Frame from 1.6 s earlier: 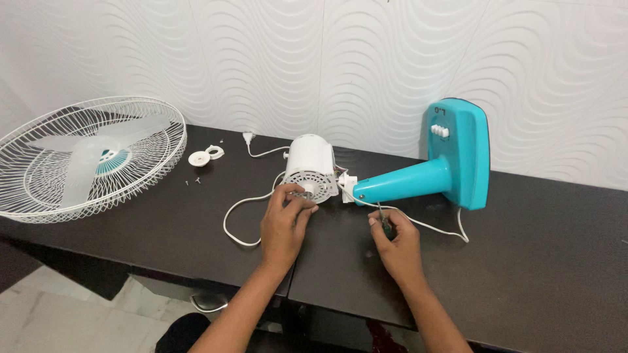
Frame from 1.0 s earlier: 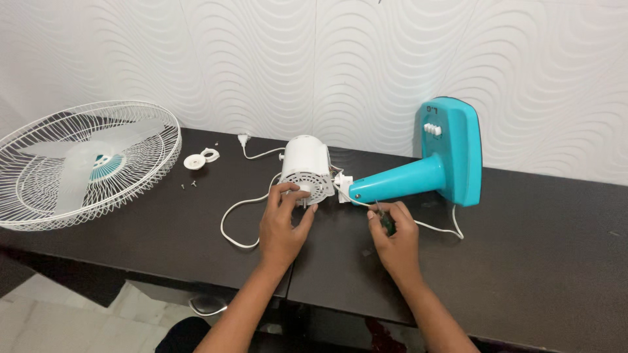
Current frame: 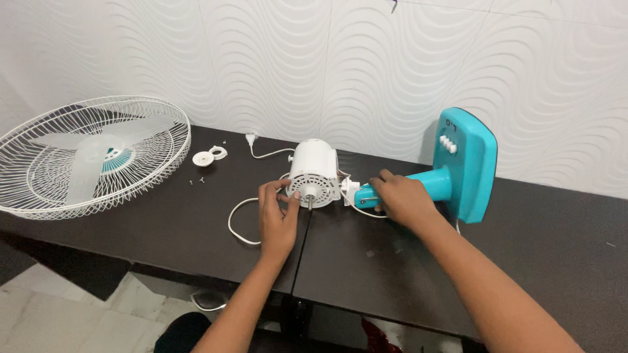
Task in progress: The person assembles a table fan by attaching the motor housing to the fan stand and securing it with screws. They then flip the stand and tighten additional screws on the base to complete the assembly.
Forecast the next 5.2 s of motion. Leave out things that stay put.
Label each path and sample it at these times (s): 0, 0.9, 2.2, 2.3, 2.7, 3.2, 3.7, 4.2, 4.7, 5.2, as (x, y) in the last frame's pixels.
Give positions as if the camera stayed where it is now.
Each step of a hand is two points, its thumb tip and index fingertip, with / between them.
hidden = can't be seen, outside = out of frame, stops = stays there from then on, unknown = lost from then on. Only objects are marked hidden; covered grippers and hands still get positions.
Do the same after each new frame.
teal fan stand with base: (440, 182) (452, 198) (452, 198) (452, 195) (459, 195) (460, 199) (449, 192) (449, 192) (453, 175) (455, 166)
white fan motor housing: (315, 173) (315, 186) (316, 182) (316, 180) (318, 181) (320, 181) (319, 181) (317, 180) (316, 186) (305, 175)
left hand: (298, 192)/(290, 183) (293, 188)/(289, 182) (331, 211)/(316, 168) (331, 211)/(313, 167) (329, 211)/(311, 168) (329, 212)/(312, 171) (333, 219)/(313, 172) (332, 222)/(314, 172) (341, 221)/(321, 176) (362, 190)/(360, 162)
right hand: (380, 209)/(374, 184) (388, 210)/(377, 189) (398, 198)/(394, 175) (388, 207)/(393, 178) (384, 201)/(397, 178) (384, 209)/(398, 187) (377, 207)/(383, 190) (381, 209)/(394, 191) (385, 176)/(393, 157) (382, 184)/(387, 148)

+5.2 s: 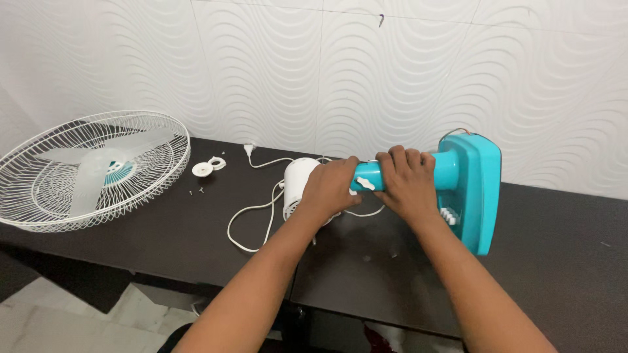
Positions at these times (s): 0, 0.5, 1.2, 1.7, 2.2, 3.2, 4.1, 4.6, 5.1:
teal fan stand with base: (446, 173) (439, 173) (417, 150) (414, 153) (412, 151) (412, 151) (416, 154) stops
white fan motor housing: (302, 185) (306, 195) (296, 190) (292, 191) (290, 192) (291, 190) (295, 194) stops
green-handled screwdriver: hidden (361, 177) (357, 183) (357, 184) (376, 176) (364, 183) (362, 193) (360, 196) (361, 202)
left hand: (358, 199)/(355, 172) (362, 196)/(360, 170) (351, 184)/(346, 159) (351, 189)/(344, 168) (348, 188)/(344, 161) (351, 188)/(345, 159) (346, 194)/(349, 160) (348, 192)/(353, 164) (349, 182)/(353, 165)
right hand: (378, 192)/(380, 157) (370, 205)/(368, 164) (358, 183)/(369, 180) (352, 181)/(368, 184) (353, 173)/(354, 187) (353, 185)/(369, 182) (366, 201)/(361, 197) (364, 197)/(352, 197) (365, 196)/(348, 201)

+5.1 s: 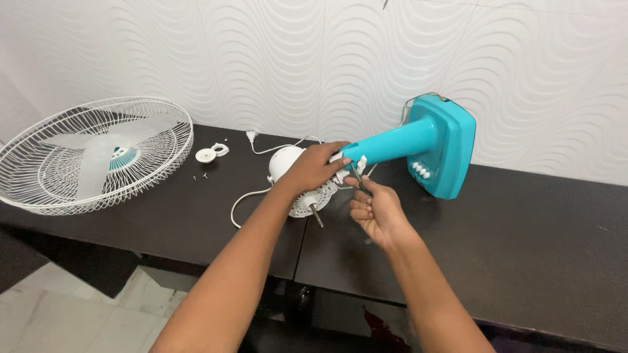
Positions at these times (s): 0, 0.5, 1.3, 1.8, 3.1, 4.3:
right hand: (364, 177)/(347, 181) (361, 176)/(361, 180) (368, 180)/(356, 184) (360, 176)/(364, 173) (361, 180)/(364, 181) (361, 183)/(364, 181)

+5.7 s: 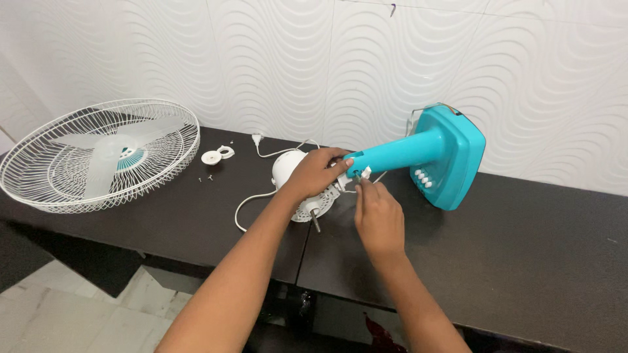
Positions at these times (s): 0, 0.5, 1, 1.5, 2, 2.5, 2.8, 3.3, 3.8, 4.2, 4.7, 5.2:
green-handled screwdriver: (360, 184) (365, 188) (368, 188) (372, 187) (370, 187) (369, 188) (370, 187) (374, 189) (375, 194) (373, 188) stops
left hand: (352, 162)/(352, 156) (359, 149)/(352, 166) (369, 147)/(360, 163) (371, 146)/(364, 166) stops
right hand: (359, 188)/(362, 180) (362, 196)/(366, 185) (378, 199)/(372, 177) (371, 190)/(376, 188) (373, 187)/(377, 187) (359, 193)/(369, 182) (369, 193)/(375, 185) (371, 189)/(377, 192) (368, 189)/(377, 189) (372, 194)/(371, 183) stops

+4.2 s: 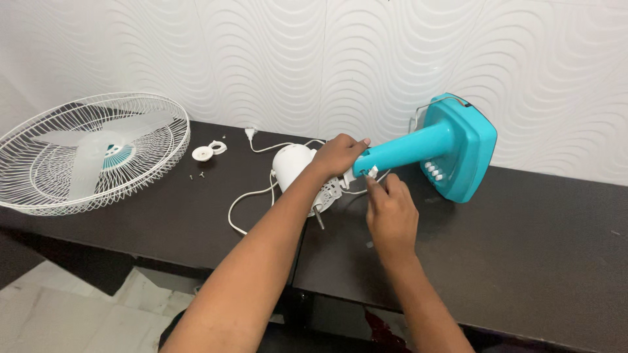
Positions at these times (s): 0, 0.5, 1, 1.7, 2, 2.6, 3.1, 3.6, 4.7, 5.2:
green-handled screwdriver: (371, 183) (370, 183) (370, 183) (369, 180) (373, 183) (370, 183) (371, 184) (370, 185) (376, 196) (373, 206)
left hand: (370, 140)/(360, 159) (370, 141)/(358, 163) (370, 140)/(358, 163) (370, 139)/(358, 161) (370, 140)/(360, 161) (370, 141)/(360, 162) (371, 141)/(359, 164) (364, 145)/(360, 157) (319, 164)/(318, 148) (220, 195)/(211, 183)
right hand: (370, 190)/(369, 178) (370, 189)/(373, 177) (371, 188)/(374, 177) (372, 190)/(370, 175) (372, 182)/(375, 184) (370, 189)/(373, 181) (371, 184)/(374, 185) (369, 188)/(374, 183) (370, 193)/(375, 186) (366, 203)/(370, 196)

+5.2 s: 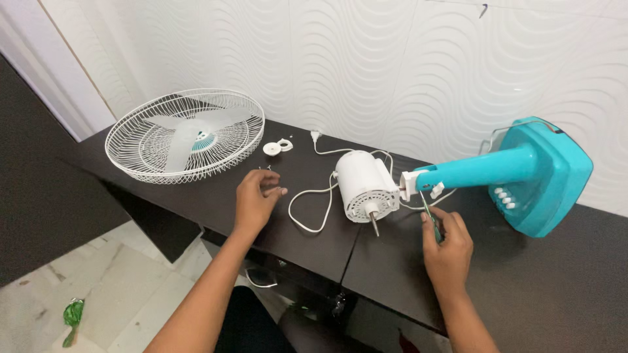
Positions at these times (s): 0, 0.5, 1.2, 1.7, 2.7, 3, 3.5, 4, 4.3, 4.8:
white fan motor housing: (366, 185) (366, 185) (366, 185) (366, 185) (353, 178) stops
green-handled screwdriver: (433, 221) (431, 221) (427, 222) (436, 222) (438, 217) (438, 218) (437, 215) (436, 213) (431, 200) (431, 206)
left hand: (284, 190)/(278, 178) (276, 177)/(268, 172) (268, 170)/(264, 161) (339, 174)/(331, 146) (414, 192)/(420, 160) (416, 192)/(421, 162) (417, 192)/(420, 161) (416, 192)/(420, 161) (415, 193)/(419, 162) (415, 194)/(410, 175)
right hand: (425, 216)/(430, 210) (423, 217)/(427, 211) (419, 221)/(423, 212) (429, 214)/(429, 210) (435, 215)/(435, 204) (433, 215)/(435, 202) (433, 212)/(435, 200) (432, 211)/(433, 200) (439, 226)/(435, 194) (429, 208)/(433, 197)

